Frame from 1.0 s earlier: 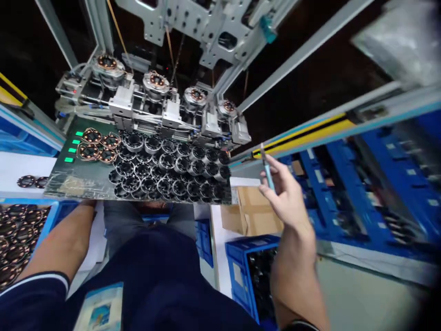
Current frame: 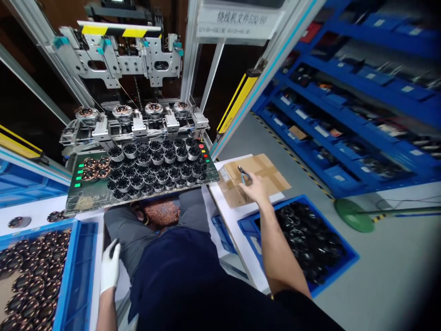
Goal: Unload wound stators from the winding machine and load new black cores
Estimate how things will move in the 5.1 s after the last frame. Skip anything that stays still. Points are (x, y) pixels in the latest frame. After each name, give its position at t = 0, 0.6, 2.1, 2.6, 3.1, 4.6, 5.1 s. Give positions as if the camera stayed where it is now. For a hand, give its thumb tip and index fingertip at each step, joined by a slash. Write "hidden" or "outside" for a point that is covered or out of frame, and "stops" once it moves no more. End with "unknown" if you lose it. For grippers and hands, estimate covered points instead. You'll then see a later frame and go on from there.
copper-wound stator: (87, 112) (87, 112) (97, 115) (64, 164) hidden hidden hidden
copper-wound stator: (123, 110) (123, 110) hidden (86, 153) hidden hidden hidden
copper-wound stator: (154, 108) (154, 108) (154, 108) (154, 108) (154, 108) (160, 110) (141, 77)
copper-wound stator: (182, 106) (182, 106) (182, 106) (182, 106) (182, 106) (184, 106) (177, 89)
left hand: (118, 244)/(120, 234) (131, 225)/(127, 227) (110, 130)/(98, 118) (74, 172)/(60, 172) (95, 192)/(93, 186) (163, 115)/(156, 109) (145, 97)/(132, 86)

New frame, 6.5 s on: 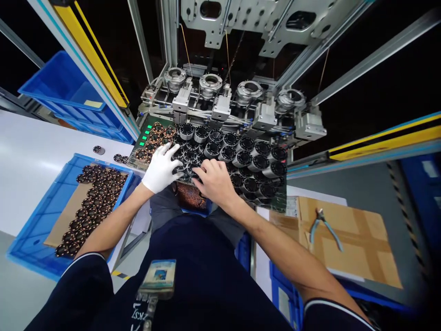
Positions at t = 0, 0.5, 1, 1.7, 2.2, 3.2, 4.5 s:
black stator core: hidden hidden (194, 110) (184, 79) (174, 58) (199, 98) (175, 65)
black stator core: hidden (232, 164) (254, 126) (230, 91) (240, 80) (245, 102) (215, 71)
left hand: (181, 172)/(180, 166) (204, 162)/(205, 149) (199, 125)/(195, 93) (201, 90)/(185, 75) (194, 74)/(174, 50) (210, 129)/(208, 86) (189, 72)/(173, 59)
right hand: (193, 176)/(195, 172) (225, 163)/(227, 156) (239, 135)/(250, 118) (221, 101)/(229, 86) (227, 91)/(235, 72) (237, 115)/(246, 88) (211, 83)/(215, 65)

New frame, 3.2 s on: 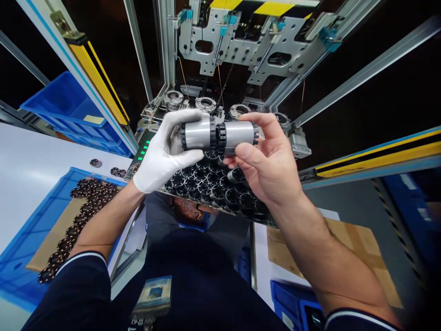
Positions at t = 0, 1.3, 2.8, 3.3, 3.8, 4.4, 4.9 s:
black stator core: (198, 135) (174, 89) (177, 97) (174, 92) stops
black stator core: (238, 137) (210, 96) (204, 103) (222, 103) stops
black stator core: hidden hidden hidden hidden (244, 130) (230, 111) (234, 93)
black stator core: hidden hidden hidden (262, 188) (295, 144) (272, 123) (285, 114)
left hand: (208, 158)/(205, 120) (187, 95)/(172, 83) (183, 116)/(179, 89) (233, 185)/(239, 176) (242, 142)/(250, 114) (230, 125)/(230, 107) (239, 108)/(237, 82)
right hand: (231, 147)/(237, 120) (206, 105)/(210, 90) (197, 125)/(199, 104) (251, 186)/(253, 181) (280, 154)/(295, 129) (255, 130)/(271, 117) (269, 123)/(281, 104)

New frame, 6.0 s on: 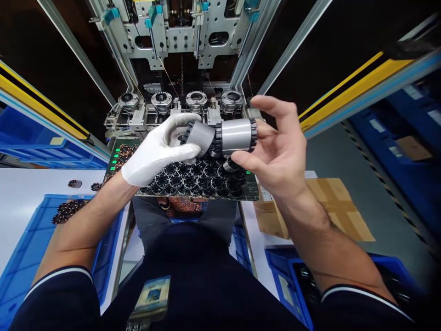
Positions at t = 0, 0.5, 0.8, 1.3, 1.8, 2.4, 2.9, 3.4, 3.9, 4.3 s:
black stator core: (198, 138) (205, 114) (201, 76) (198, 89) (199, 89) (200, 95) (197, 98) stops
black stator core: (236, 136) (250, 104) (245, 77) (238, 90) (235, 95) (234, 97) (233, 96) (230, 97) (227, 98) (225, 99)
left hand: (200, 146)/(200, 119) (208, 128)/(207, 98) (201, 93)/(201, 70) (199, 105)/(197, 83) (197, 101)/(198, 81) (199, 108)/(200, 87) (132, 97)/(135, 77) (127, 115)/(130, 94) (166, 109)/(163, 95) (95, 170)/(92, 158)
right hand: (232, 158)/(248, 111) (237, 129)/(255, 94) (233, 94)/(243, 69) (236, 102)/(235, 84) (228, 110)/(235, 89) (227, 107)/(231, 92) (228, 107)/(229, 92) (228, 120)/(230, 92) (185, 111)/(186, 97) (244, 132)/(242, 117)

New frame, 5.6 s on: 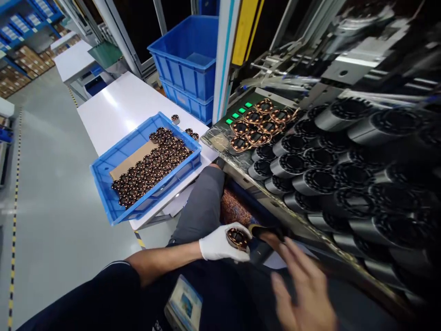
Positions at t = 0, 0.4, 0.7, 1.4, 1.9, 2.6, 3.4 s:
copper-wound stator: (238, 240) (259, 231) (261, 238) (283, 245) (289, 244) (276, 241) hidden
left hand: (255, 265)/(257, 242) (287, 268)/(279, 215) (282, 271)/(276, 245) (312, 250)/(288, 245) (308, 275)/(298, 247) (282, 279)/(292, 234) unknown

